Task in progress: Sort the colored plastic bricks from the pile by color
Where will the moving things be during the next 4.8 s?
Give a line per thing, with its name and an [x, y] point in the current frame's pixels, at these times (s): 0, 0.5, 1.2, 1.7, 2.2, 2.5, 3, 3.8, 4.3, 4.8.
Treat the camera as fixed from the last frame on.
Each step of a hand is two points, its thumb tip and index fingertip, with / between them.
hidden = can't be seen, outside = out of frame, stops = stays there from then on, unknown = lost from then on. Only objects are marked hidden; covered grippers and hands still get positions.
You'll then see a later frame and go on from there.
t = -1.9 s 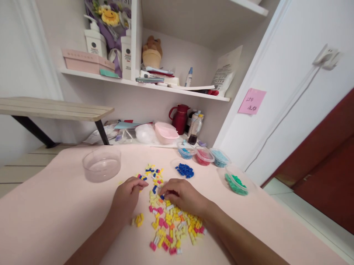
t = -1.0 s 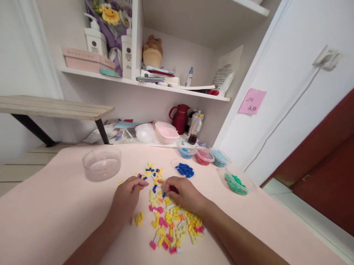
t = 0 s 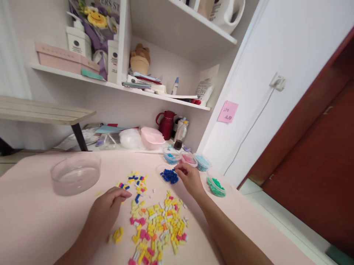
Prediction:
small dark blue brick: [138, 197] [138, 197] [138, 197] [144, 198] [150, 194] [172, 171] hidden hidden hidden hidden
small dark blue brick: [137, 201] [137, 201] [137, 201] [137, 201] [137, 201] [137, 201] [137, 201] [137, 201] [137, 201] [143, 198]
left hand: [122, 198]/[129, 197] [122, 197]/[131, 198] [122, 203]/[136, 204] [123, 204]/[138, 203] [123, 203]/[136, 202] [125, 202]/[136, 202] [123, 203]/[134, 205] [124, 205]/[138, 203] [123, 205]/[136, 208] [124, 206]/[139, 203]
right hand: [176, 171]/[174, 171] [167, 177]/[162, 177] [146, 202]/[136, 196] [148, 199]/[141, 199] [152, 193]/[149, 194] [173, 171]/[171, 172] [173, 171]/[169, 170] [147, 200]/[140, 199] [148, 198]/[139, 195] [148, 197]/[141, 197]

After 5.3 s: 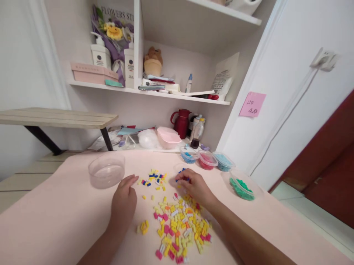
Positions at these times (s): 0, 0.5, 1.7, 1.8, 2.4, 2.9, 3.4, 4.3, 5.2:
small dark blue brick: hidden hidden [164, 195] [164, 195] [176, 181] hidden hidden hidden hidden
left hand: [131, 189]/[140, 179] [143, 190]/[148, 176] [143, 196]/[155, 188] [143, 195]/[154, 188] [142, 192]/[152, 187] [142, 190]/[151, 186] [145, 198]/[156, 185] [141, 198]/[153, 183] [141, 200]/[154, 187]
right hand: [181, 181]/[177, 182] [197, 169]/[192, 166] [168, 193]/[162, 190] [167, 196]/[161, 193] [179, 182]/[178, 181] [195, 167]/[191, 164] [165, 199]/[161, 179] [163, 199]/[158, 178] [168, 195]/[161, 183]

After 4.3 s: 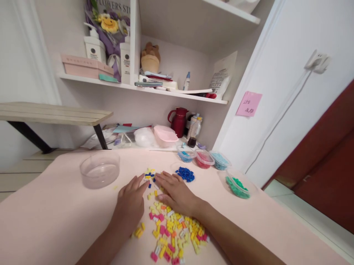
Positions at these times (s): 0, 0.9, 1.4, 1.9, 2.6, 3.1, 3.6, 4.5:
small dark blue brick: [154, 180] [154, 180] [158, 189] [158, 190] [163, 190] [185, 167] hidden hidden
small dark blue brick: [150, 185] [152, 185] [158, 192] [160, 194] stops
left hand: [136, 198]/[149, 183] [135, 201]/[150, 186] [137, 205]/[156, 188] [140, 203]/[156, 195] [139, 201]/[156, 199] stops
right hand: [159, 199]/[154, 178] [164, 194]/[157, 183] [166, 189]/[159, 193] [165, 190]/[164, 197] [165, 191]/[159, 190] [185, 167]/[184, 169] [191, 163]/[187, 164] [162, 194]/[158, 197]

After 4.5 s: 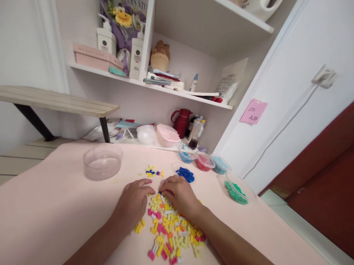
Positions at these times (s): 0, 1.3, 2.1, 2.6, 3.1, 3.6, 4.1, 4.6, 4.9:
small dark blue brick: hidden hidden hidden hidden hidden [162, 183] [163, 183] [177, 168] hidden
left hand: [142, 196]/[154, 196] [141, 194]/[152, 193] [140, 196]/[154, 194] [129, 187]/[142, 180] [128, 190]/[143, 178] [132, 194]/[153, 184] [135, 193]/[151, 190] [136, 190]/[150, 190] [137, 189]/[150, 189]
right hand: [162, 191]/[158, 194] [202, 174]/[192, 174] [194, 176]/[183, 169] [171, 179]/[158, 170] [158, 179]/[145, 175] [168, 182]/[160, 176] [167, 184]/[160, 183] [180, 169]/[177, 170] [193, 165]/[189, 162]

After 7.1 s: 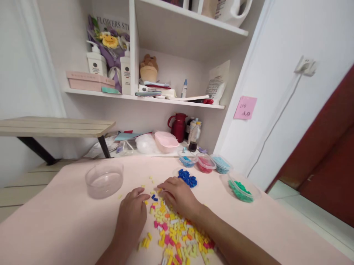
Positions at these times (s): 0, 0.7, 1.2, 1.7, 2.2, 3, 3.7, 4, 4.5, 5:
small dark blue brick: [153, 197] [161, 197] [167, 189] [181, 189] [181, 190] [186, 167] hidden hidden hidden hidden
small dark blue brick: [155, 199] [155, 199] [155, 199] [155, 199] [155, 199] [155, 199] [158, 202] [169, 183] hidden hidden
right hand: [164, 192]/[157, 190] [165, 197]/[160, 198] [170, 189]/[169, 190] [190, 170]/[187, 173] [184, 190]/[179, 187] [188, 170]/[183, 169] [161, 201]/[156, 202] [173, 183]/[171, 183] [195, 173]/[187, 174] [194, 172]/[185, 170]

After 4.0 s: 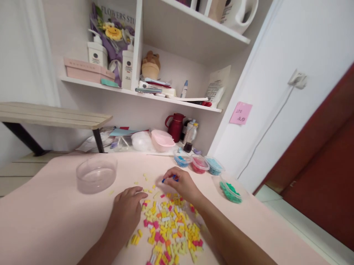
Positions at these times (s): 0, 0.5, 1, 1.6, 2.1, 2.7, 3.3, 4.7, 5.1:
pile of yellow, pink and white bricks: [170, 229] [170, 229] [170, 229] [170, 229] [170, 229] [165, 223] [156, 215] [173, 207] [173, 207]
left hand: [134, 203]/[148, 197] [135, 201]/[147, 197] [135, 201]/[147, 197] [125, 189]/[133, 182] [131, 183]/[135, 180] [133, 188]/[138, 188] [133, 186]/[137, 186] unknown
right hand: [167, 181]/[165, 181] [188, 173]/[181, 173] [188, 171]/[179, 169] [181, 167]/[172, 167] [208, 226]/[201, 188] [176, 238]/[174, 199] [179, 191]/[168, 187] [224, 178]/[220, 175] [200, 183]/[194, 177]

